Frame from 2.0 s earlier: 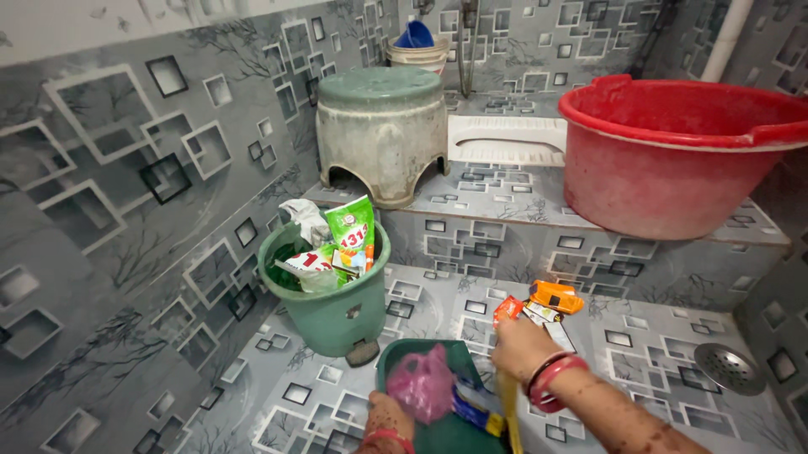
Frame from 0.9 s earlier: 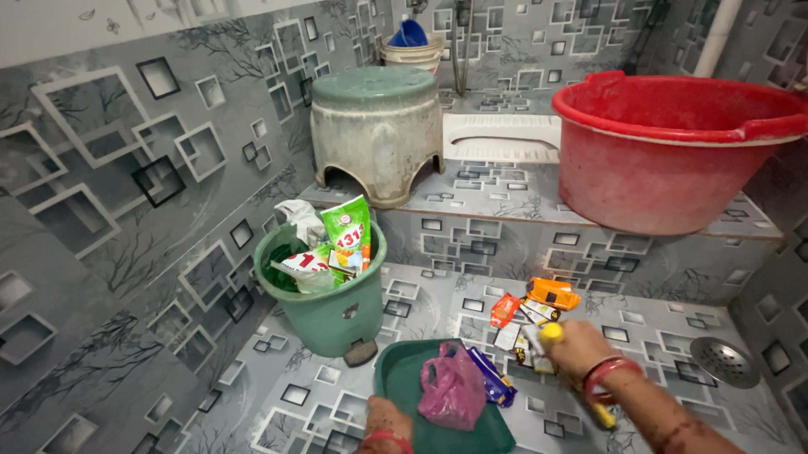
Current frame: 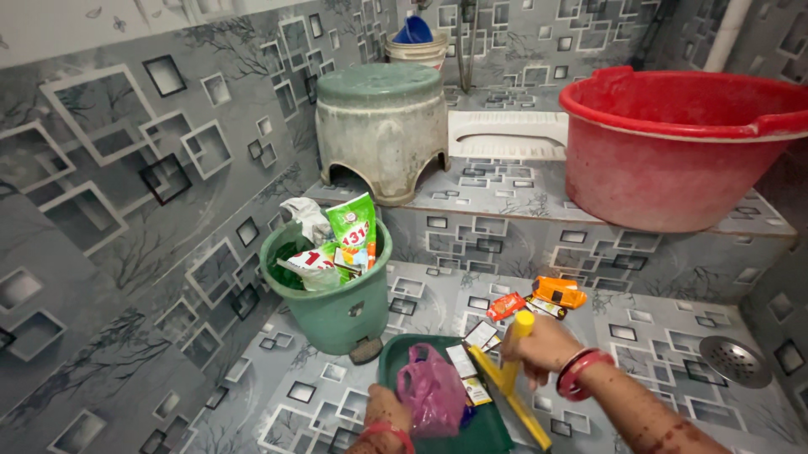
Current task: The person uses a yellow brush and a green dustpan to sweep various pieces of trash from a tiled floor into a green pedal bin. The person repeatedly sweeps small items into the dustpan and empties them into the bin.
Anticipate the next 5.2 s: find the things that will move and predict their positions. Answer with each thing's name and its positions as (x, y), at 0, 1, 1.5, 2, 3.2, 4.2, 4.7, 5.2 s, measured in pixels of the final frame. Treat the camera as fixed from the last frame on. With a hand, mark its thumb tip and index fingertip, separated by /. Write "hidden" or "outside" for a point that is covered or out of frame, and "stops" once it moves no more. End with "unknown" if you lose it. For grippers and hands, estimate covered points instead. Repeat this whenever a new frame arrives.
green dustpan: (442, 397) (390, 212) (284, 217) (246, 199) (242, 184) (200, 154) (194, 140) (195, 147)
yellow squeegee brush: (510, 376) (492, 177) (355, 199) (326, 186) (305, 160) (291, 214) (300, 231) (333, 225)
pink plastic bag: (431, 391) (345, 192) (186, 194) (131, 184) (147, 256) stops
purple wrapper: (466, 411) (417, 221) (302, 225) hidden (232, 189) (273, 227) (295, 247) (295, 247)
small white sachet: (461, 361) (413, 172) (294, 183) (264, 183) (269, 230) hidden hidden hidden
small white sachet: (476, 391) (434, 200) (319, 208) (285, 213) hidden hidden hidden hidden
left hand: (400, 404)/(379, 396) (313, 222)/(311, 217) (211, 220)/(199, 210) (220, 214)/(190, 197) (220, 210)/(195, 185) (176, 187)/(149, 160) (166, 187)/(142, 154) (155, 190)/(139, 162)
right hand: (509, 352)/(507, 358) (525, 161)/(517, 155) (396, 191)/(384, 186) (361, 192)/(356, 181) (357, 190)/(357, 172) (338, 207)/(334, 197) (344, 215)/(339, 214) (353, 215)/(352, 212)

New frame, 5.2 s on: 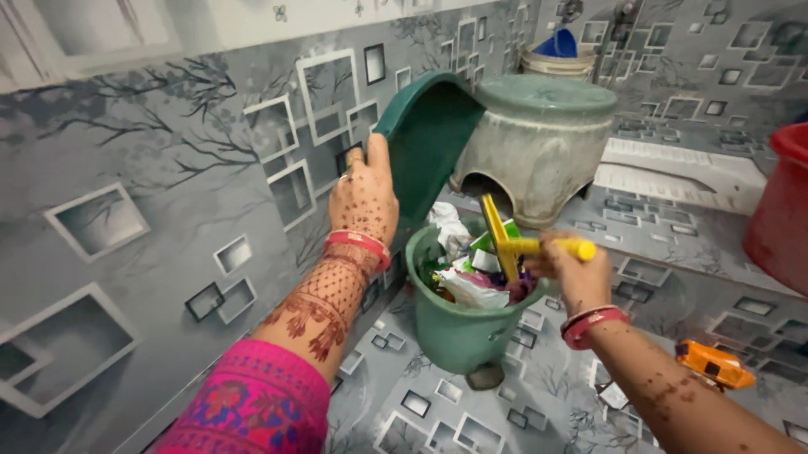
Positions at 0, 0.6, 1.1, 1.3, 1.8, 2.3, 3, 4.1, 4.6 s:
green dustpan: (425, 145) (425, 163) (426, 178) (421, 174) (400, 174) (395, 180) (401, 188) (554, 248) (570, 403)
yellow squeegee brush: (515, 246) (484, 249) (490, 265) (479, 278) (462, 267) (467, 255) (479, 234) (719, 300) (681, 344)
red-orange wrapper: (647, 366) (647, 366) (647, 366) (647, 366) (647, 366) (647, 366) (647, 366) (647, 366) (669, 355)
left hand: (374, 181)/(373, 151) (376, 196)/(378, 163) (378, 208)/(377, 173) (377, 206)/(373, 170) (354, 203)/(351, 172) (351, 207)/(346, 177) (353, 207)/(352, 180) (511, 246)/(484, 216) (537, 410)/(508, 380)
right hand: (545, 241)/(539, 236) (519, 245)/(510, 242) (532, 233)/(530, 238) (513, 280)/(516, 263) (498, 276)/(508, 264) (497, 274)/(507, 263) (511, 265)/(517, 248) (778, 304)/(760, 289) (691, 336)/(690, 325)

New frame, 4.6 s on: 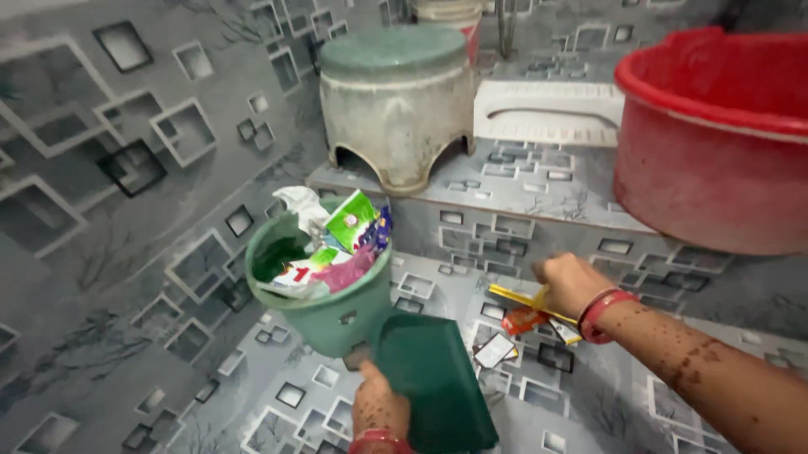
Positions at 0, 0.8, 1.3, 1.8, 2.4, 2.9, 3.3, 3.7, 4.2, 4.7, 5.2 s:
green dustpan: (432, 382) (433, 399) (437, 416) (447, 422) (446, 418) (450, 418) (450, 418) (450, 419) (448, 420) (439, 414) (449, 406)
yellow squeegee brush: (535, 305) (548, 342) (487, 372) (498, 375) (565, 307) (536, 307) (582, 335) (506, 383) (513, 371) (480, 359) (477, 379)
orange snack packet: (583, 320) (583, 320) (583, 320) (583, 320) (572, 324) (530, 362) (533, 360) (472, 399) (452, 415) (441, 407) (488, 413)
red-orange wrapper: (523, 319) (487, 380) (435, 424) (445, 430) (441, 420) (445, 419) (445, 418) (442, 423) (441, 444) (433, 436) (441, 423)
small white sachet: (494, 351) (465, 393) (424, 399) (433, 402) (428, 397) (431, 396) (432, 395) (429, 394) hidden hidden hidden
small white sachet: (564, 330) (548, 380) (484, 414) (492, 417) (486, 408) (490, 406) (490, 407) (492, 410) (494, 413) hidden hidden
left hand: (395, 395)/(368, 367) (386, 422)/(356, 411) (401, 453)/(371, 443) outside/(386, 447) (422, 453)/(384, 448) outside/(388, 450) outside/(388, 452) outside/(393, 448) outside/(392, 449) outside/(382, 438) (407, 448)/(378, 427)
right hand: (543, 296)/(545, 284) (553, 311)/(552, 312) (498, 332)/(498, 333) (510, 374)/(508, 369) (585, 316)/(580, 302) (557, 307)/(555, 297) (562, 329)/(573, 321) (503, 381)/(499, 370) (519, 378)/(515, 366) (520, 317)/(509, 317) (521, 328)/(510, 331)

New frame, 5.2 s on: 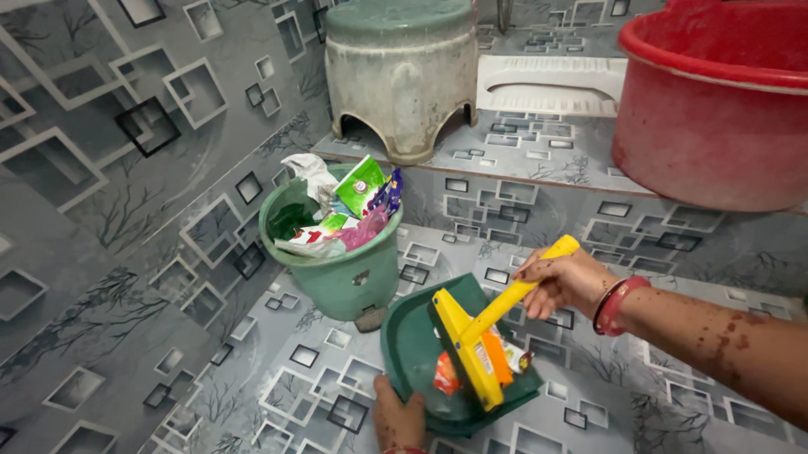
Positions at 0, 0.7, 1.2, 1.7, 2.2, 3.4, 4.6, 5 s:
green dustpan: (454, 356) (411, 378) (409, 378) (401, 384) (360, 408) (430, 317) (451, 271) (272, 96)
yellow squeegee brush: (486, 320) (566, 303) (494, 307) (483, 336) (440, 293) (523, 272) (476, 225) (293, 65)
orange snack packet: (492, 358) (494, 363) (435, 392) (426, 399) (384, 432) (486, 352) (630, 364) (630, 364)
red-orange wrapper: (446, 373) (410, 385) (402, 389) (394, 398) (351, 427) (442, 318) (501, 278) (338, 156)
small white sachet: hidden (408, 354) (406, 354) (397, 363) (364, 385) (447, 287) hidden (502, 294)
small white sachet: hidden (453, 374) hidden hidden hidden hidden (538, 323) (538, 323)
left hand: (415, 394)/(386, 377) (375, 410)/(337, 396) (378, 411)/(342, 404) (366, 429)/(327, 422) outside/(277, 448) (398, 344)/(370, 320) (405, 303)/(373, 288) (214, 116)/(174, 89)
right hand: (529, 271)/(518, 275) (549, 300)/(550, 284) (496, 287)/(492, 288) (480, 330)/(481, 325) (455, 304)/(444, 295) (540, 247)/(533, 247) (497, 208)/(484, 206) (369, 46)/(346, 36)

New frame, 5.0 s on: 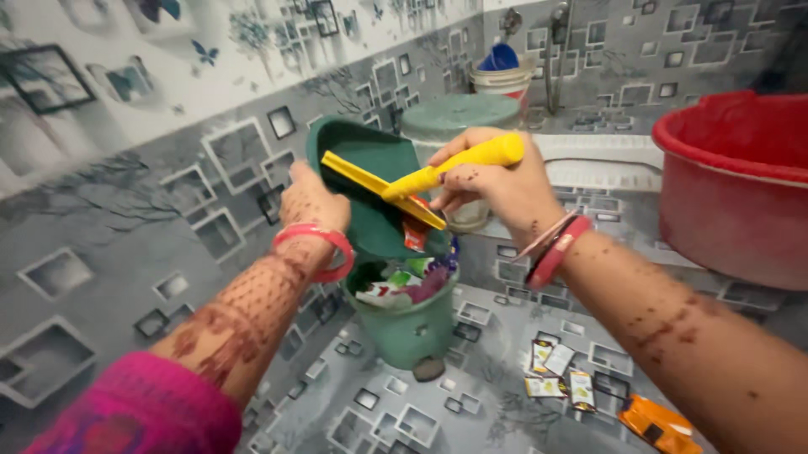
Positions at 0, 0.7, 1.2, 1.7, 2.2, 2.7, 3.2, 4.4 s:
green dustpan: (372, 189) (443, 236) (534, 419) (535, 406) (419, 261) (342, 220) (326, 229) (484, 388)
yellow squeegee brush: (407, 185) (581, 237) (671, 406) (582, 370) (476, 233) (408, 225) (438, 236) (585, 355)
orange snack packet: (659, 426) (659, 426) (646, 431) (552, 406) (436, 274) (396, 266) (425, 271) (425, 271)
small white sachet: (581, 388) (581, 388) (581, 388) (581, 388) (581, 388) (581, 388) (581, 388) (600, 386)
left hand: (333, 202)/(310, 184) (400, 234)/(378, 210) (501, 410)/(476, 388) (490, 409)/(469, 390) (362, 268)/(347, 251) (317, 232)/(300, 211) (300, 233)/(282, 214) (455, 391)/(431, 375)
right hand: (455, 176)/(440, 169) (606, 207)/(605, 209) (655, 369)/(672, 367) (579, 339)/(583, 350) (499, 196)/(501, 199) (427, 220)/(426, 213) (468, 231)/(462, 224) (584, 359)/(588, 346)

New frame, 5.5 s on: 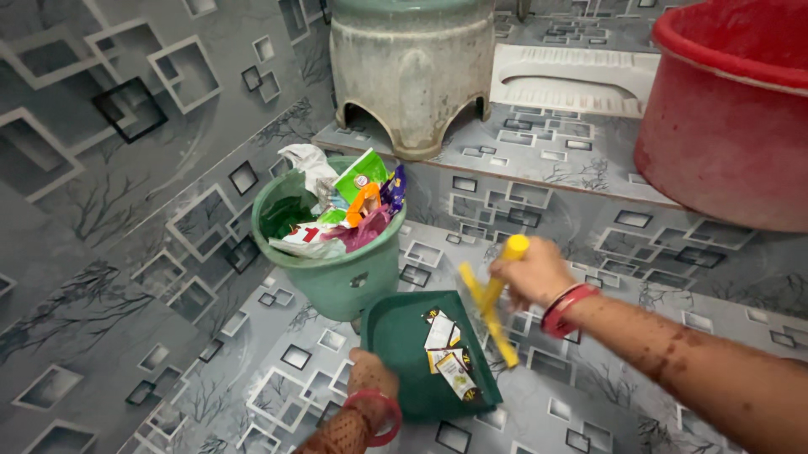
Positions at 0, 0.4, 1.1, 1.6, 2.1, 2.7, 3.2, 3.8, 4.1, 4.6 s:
green dustpan: (427, 354) (423, 360) (424, 361) (466, 282) (480, 283) (236, 124) (194, 120) (229, 140) (222, 129) (213, 105)
yellow squeegee brush: (492, 296) (512, 292) (521, 319) (514, 203) (535, 79) outside (310, 87) (339, 188) (337, 199) (344, 181)
small white sachet: (439, 333) (437, 337) (435, 338) (478, 248) (478, 255) (227, 86) (199, 90) (270, 172) (270, 172) hidden
small white sachet: (457, 376) (453, 382) (453, 384) (509, 299) (523, 298) (279, 136) (194, 151) hidden hidden hidden
small white sachet: (441, 361) (437, 366) (436, 365) (481, 279) (488, 275) (262, 121) (215, 131) hidden hidden hidden
small white sachet: (452, 334) (451, 340) (449, 339) (498, 247) (496, 248) (270, 85) (242, 103) hidden hidden hidden
green pedal bin: (333, 259) (333, 259) (333, 259) (333, 259) (333, 259) (333, 259) (333, 259) (333, 259) (333, 259) (337, 281)
left hand: (383, 374)/(362, 360) (375, 380)/(354, 362) (374, 376)/(358, 362) (410, 310)/(390, 301) (413, 306)/(396, 288) (146, 154)/(120, 140) (145, 145)/(106, 113) (190, 170)/(177, 145) (184, 159)/(167, 133) (170, 140)/(143, 112)
right hand: (494, 265)/(499, 278) (503, 296)/(508, 284) (501, 294)/(514, 292) (528, 162)/(530, 166) (582, 0)/(586, 9) outside (392, 74)/(374, 73) (391, 203)/(387, 184) (376, 224)/(376, 199) (409, 202)/(397, 180)

